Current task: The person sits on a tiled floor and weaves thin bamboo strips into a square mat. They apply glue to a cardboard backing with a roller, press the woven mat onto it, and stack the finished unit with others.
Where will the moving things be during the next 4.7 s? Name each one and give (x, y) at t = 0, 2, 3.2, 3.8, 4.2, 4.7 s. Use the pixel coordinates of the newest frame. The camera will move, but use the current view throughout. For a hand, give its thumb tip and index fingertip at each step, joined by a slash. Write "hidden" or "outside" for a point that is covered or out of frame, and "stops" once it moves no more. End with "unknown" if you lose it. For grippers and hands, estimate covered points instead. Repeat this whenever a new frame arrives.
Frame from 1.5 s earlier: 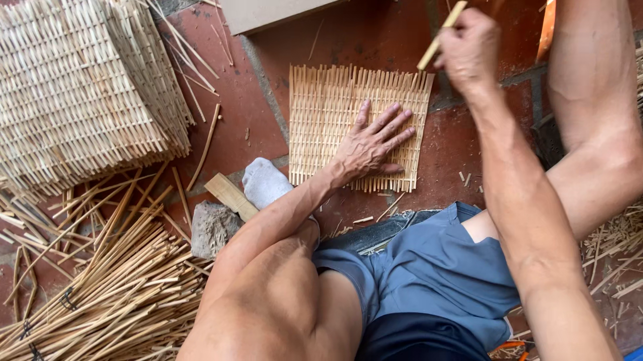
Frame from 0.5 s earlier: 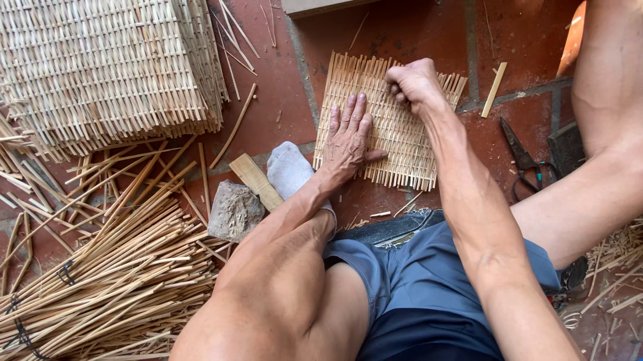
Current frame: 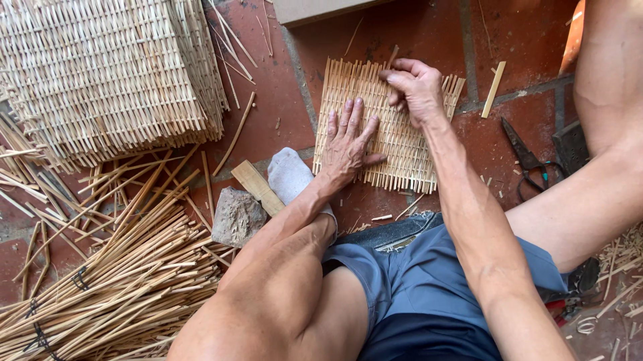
woven bamboo mat: (387, 125) (405, 113) (386, 119) stops
left hand: (384, 161)/(375, 115) (372, 88)/(368, 84) (228, 177)/(224, 173) (318, 133)/(318, 113) (306, 146)/(311, 127) (304, 145)/(308, 129)
right hand: (393, 75)/(394, 60) (508, 16)/(498, 12) (403, 146)/(402, 146) (465, 119)/(460, 110) (450, 122)/(450, 115) outside

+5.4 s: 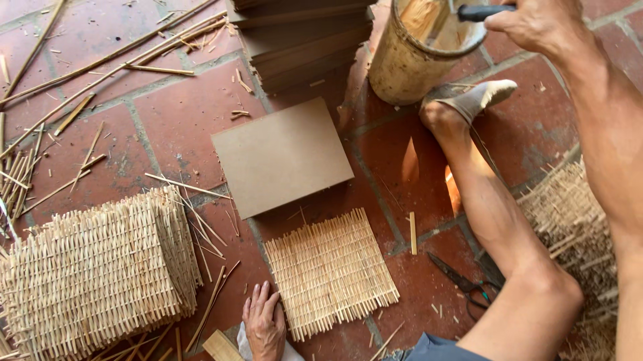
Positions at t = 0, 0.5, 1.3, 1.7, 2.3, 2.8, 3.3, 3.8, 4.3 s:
glue roller with black handle: (464, 13) (433, 29) (469, 41) (472, 46) (476, 42) (413, 65) (300, 136) (301, 139) (337, 111)
left hand: (277, 305)/(275, 293) (278, 307)/(275, 296) (277, 303)/(274, 292) (276, 303)/(274, 292) (279, 299)/(277, 289) (283, 295)/(279, 286) stops
right hand: (487, 24)/(501, 23) (452, 28)/(467, 22) (514, 69)/(504, 77) (513, 70)/(499, 79) (513, 74)/(486, 84) (456, 89)/(443, 110) (342, 149)/(342, 135) (339, 139)/(335, 126) (375, 114)/(378, 99)

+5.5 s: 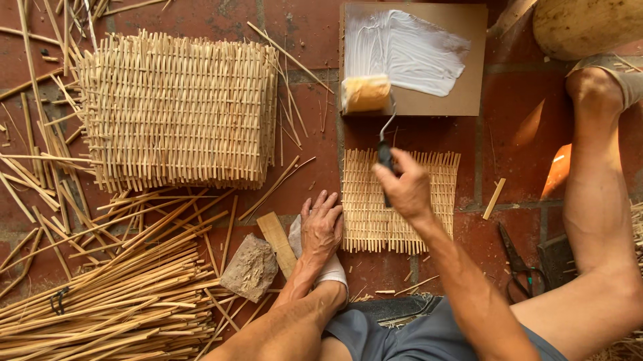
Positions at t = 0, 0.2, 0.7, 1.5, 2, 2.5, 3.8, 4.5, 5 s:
glue roller with black handle: (379, 120) (421, 39) (478, 74) (432, 88) (488, 98) (402, 61) (502, 20) (471, 115) (365, 114)
right hand: (378, 166)/(383, 155) (416, 85)/(419, 85) (465, 119)/(466, 125) (484, 96)/(480, 78) (542, 111)/(545, 89) (451, 65)/(452, 48) (545, 42)/(552, 41) (469, 163)/(469, 156) (363, 157)/(367, 154)

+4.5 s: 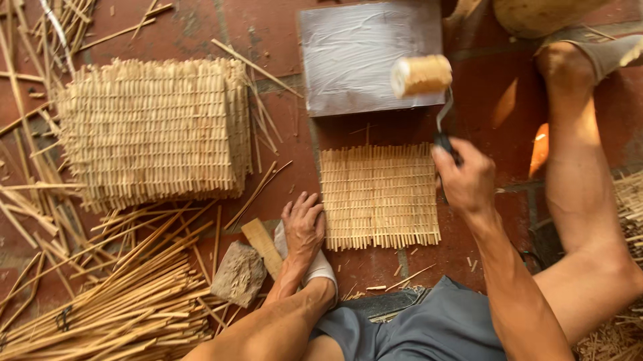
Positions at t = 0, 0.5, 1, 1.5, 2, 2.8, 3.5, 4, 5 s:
brown cardboard sheet: (372, 57) (372, 57) (372, 57) (372, 57) (372, 57) (372, 57) (385, 61) (382, 154) (366, 184)
glue roller with black handle: (434, 100) (333, 111) (356, 88) (477, 87) outside hidden hidden hidden hidden
left hand: (321, 213)/(320, 205) (324, 213)/(322, 204) (322, 214)/(320, 206) (318, 216)/(317, 208) (347, 232)/(336, 195) (283, 46)/(297, 77) (255, 45)/(289, 57) (289, 169)/(280, 148) (311, 209)/(306, 192)
right hand: (437, 148)/(438, 141) (336, 154)/(342, 151) (397, 115)/(397, 110) (531, 99)/(531, 77) outside (448, 58)/(436, 45) (497, 69)/(484, 71) (477, 152)/(453, 141) (432, 196)/(429, 178)

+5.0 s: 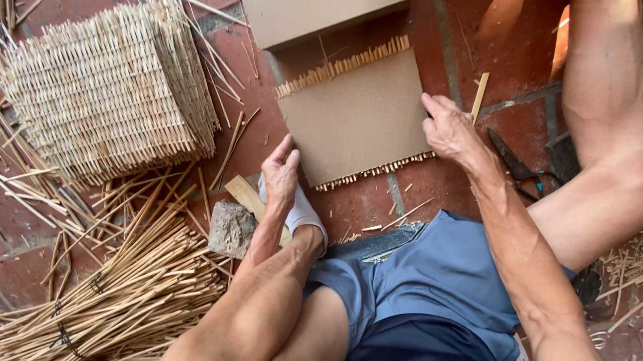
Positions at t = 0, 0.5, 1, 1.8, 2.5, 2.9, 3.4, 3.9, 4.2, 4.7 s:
woven bamboo mat: (352, 112) (352, 112) (352, 112) (352, 112) (354, 119) (354, 182) (395, 161) (358, 132) (359, 129) (371, 125)
brown cardboard sheet: (354, 116) (359, 112) (365, 109) (363, 110) (371, 117) (392, 170) (421, 150) (358, 128) hidden hidden
left hand: (296, 153)/(289, 136) (293, 151)/(292, 132) (294, 141)/(296, 124) (325, 159)/(304, 133) (324, 157)/(309, 135) (239, 128)/(294, 132) (298, 147)/(303, 141) (281, 164)/(281, 157) (288, 158)/(290, 150) (298, 145)/(313, 149)
right hand: (429, 118)/(426, 96) (438, 99)/(431, 93) (455, 100)/(434, 84) (440, 89)/(433, 80) (418, 113)/(414, 100) (467, 207)/(445, 202) (487, 213)/(471, 214) (462, 151)/(441, 144) (440, 129)/(438, 123) (448, 116)/(451, 111)

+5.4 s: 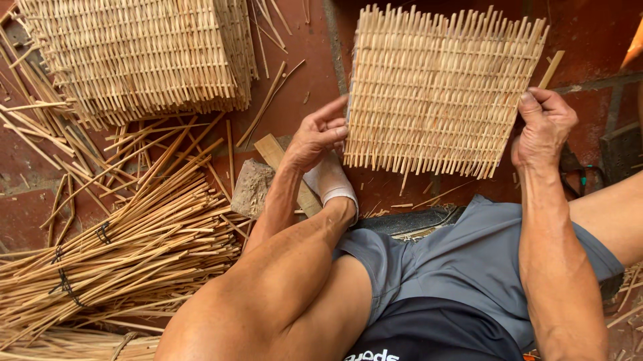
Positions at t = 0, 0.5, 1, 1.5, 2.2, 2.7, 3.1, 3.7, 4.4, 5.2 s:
woven bamboo mat: (440, 92) (413, 104) (430, 103) (420, 108) (414, 118) (440, 112) (491, 101) outside outside outside
left hand: (345, 131)/(349, 98) (335, 121)/(326, 89) (346, 116)/(338, 84) (338, 121)/(327, 85) (338, 125)/(328, 91) (356, 119)/(348, 81) (383, 101)/(384, 56) outside outside outside
right hand: (521, 95)/(525, 91) (501, 109)/(522, 84) (511, 105)/(528, 82) (510, 120)/(533, 87) (506, 131)/(527, 89) (520, 128)/(555, 82) (596, 134)/(607, 115) outside outside outside

